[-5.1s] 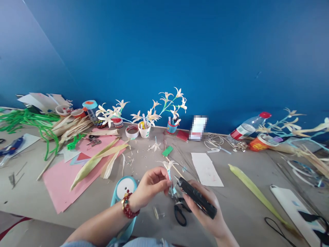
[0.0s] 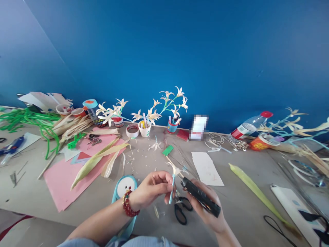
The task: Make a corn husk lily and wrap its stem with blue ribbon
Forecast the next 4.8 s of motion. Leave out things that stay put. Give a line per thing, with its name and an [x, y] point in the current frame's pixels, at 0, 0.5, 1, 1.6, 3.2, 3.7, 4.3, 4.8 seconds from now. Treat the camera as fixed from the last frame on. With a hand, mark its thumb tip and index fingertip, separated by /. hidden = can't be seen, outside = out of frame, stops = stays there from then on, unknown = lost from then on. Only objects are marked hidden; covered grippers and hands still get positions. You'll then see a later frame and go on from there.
corn husk lily with blue stem: [175, 172] [175, 171] [175, 172] [175, 172] [157, 156] [156, 172] [153, 174] [155, 178]
black hot glue gun: [199, 197] [198, 196] [197, 196] [200, 198] hidden [227, 192] stops
left hand: [173, 187]/[171, 187] [172, 186]/[171, 187] [172, 187]/[172, 188] [172, 186]/[170, 189] [157, 173]/[156, 174] [156, 188]/[156, 186] [154, 188]/[152, 189] [158, 195]/[157, 192]

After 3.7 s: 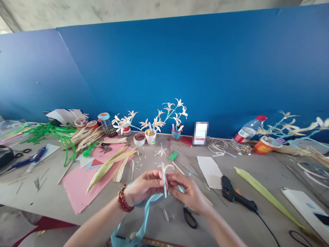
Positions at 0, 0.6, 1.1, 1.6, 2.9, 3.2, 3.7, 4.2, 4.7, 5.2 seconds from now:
corn husk lily with blue stem: [164, 169] [162, 172] [163, 176] [164, 179] [169, 176] [169, 174] [163, 165] [166, 168] [162, 163] [155, 156]
left hand: [165, 183]/[164, 183] [163, 184]/[161, 186] [167, 190]/[166, 189] [168, 193]/[169, 196] [167, 175]/[168, 180] [166, 174]/[169, 174] [166, 168]/[166, 171] [168, 173]/[167, 176] [161, 164]/[163, 166] [151, 154]/[155, 156]
right hand: [170, 186]/[163, 181] [166, 188]/[165, 188] [169, 193]/[170, 196] [171, 199]/[172, 203] [169, 179]/[169, 180] [170, 175]/[170, 178] [167, 173]/[168, 176] [170, 177]/[167, 183] [168, 172]/[165, 166] [179, 169]/[175, 170]

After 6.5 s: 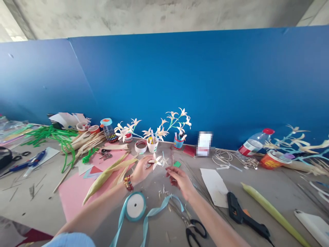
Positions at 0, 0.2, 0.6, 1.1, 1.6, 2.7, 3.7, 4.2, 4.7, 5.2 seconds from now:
spool of light blue ribbon: [135, 205] [135, 205] [135, 205] [135, 205] [135, 205] [135, 205] [135, 205] [135, 205] [132, 200] [130, 198]
black-handled scissors: [190, 226] [190, 226] [190, 226] [190, 226] [190, 226] [190, 226] [190, 222] [190, 222] [190, 236] [197, 244]
left hand: [156, 164]/[157, 164] [154, 161]/[156, 162] [157, 160]/[158, 156] [153, 158]/[154, 154] [147, 157]/[148, 162] [197, 228]/[214, 213] [102, 213]/[103, 215] outside/[82, 232] [132, 211]/[141, 198] [169, 225]/[169, 228]
right hand: [167, 170]/[166, 170] [167, 174]/[167, 173] [169, 178]/[168, 180] [172, 180]/[172, 183] [181, 187]/[179, 192] [214, 206]/[187, 203] [196, 234]/[187, 221] [194, 232]/[186, 222] outside/[189, 242] outside

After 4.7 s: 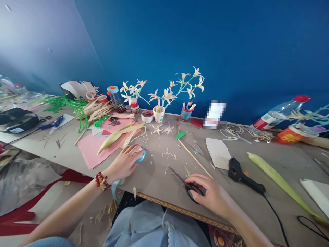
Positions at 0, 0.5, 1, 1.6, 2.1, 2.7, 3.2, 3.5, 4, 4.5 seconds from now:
black-handled scissors: [188, 185] [193, 190] [210, 190] [216, 189] [191, 178] [196, 182] [199, 181] [196, 178] [197, 178] [204, 184]
left hand: [138, 161]/[146, 153] [170, 173]/[169, 176] [173, 173]/[176, 157] [169, 196]/[180, 172] [84, 225]/[99, 214] [142, 160]/[146, 153] [155, 176]/[156, 165] [149, 169]/[151, 158] [155, 182]/[159, 166] [152, 201]/[161, 185]
right hand: [194, 190]/[187, 186] [199, 192]/[193, 188] [214, 193]/[211, 189] [221, 192]/[216, 187] [194, 181]/[191, 178] [200, 186]/[197, 181] [204, 186]/[201, 182] [200, 183]/[197, 179] [200, 181]/[197, 178] [207, 188]/[204, 184]

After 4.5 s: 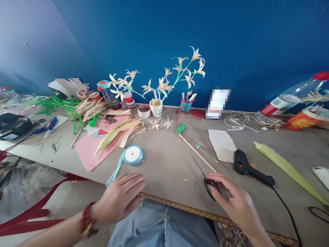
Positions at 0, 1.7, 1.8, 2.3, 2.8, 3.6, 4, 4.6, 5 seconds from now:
spool of light blue ribbon: [133, 154] hidden hidden hidden [110, 241] [172, 177] [161, 161] [154, 154] [148, 154]
black-handled scissors: [207, 180] [187, 186] stops
left hand: [152, 203]/[161, 185] [130, 196]/[134, 190] [136, 200]/[140, 195] [116, 194]/[116, 192] [102, 197]/[106, 193] [155, 175]/[159, 178] [145, 176]/[146, 160] [137, 170]/[142, 163] [132, 160]/[132, 156]
right hand: [211, 185]/[208, 180] [187, 199]/[182, 193] [168, 217]/[158, 213] outside/[117, 236] [115, 234]/[103, 224] [175, 173]/[165, 164] [163, 156]/[159, 152] [154, 149]/[155, 144] [150, 151]/[152, 139]

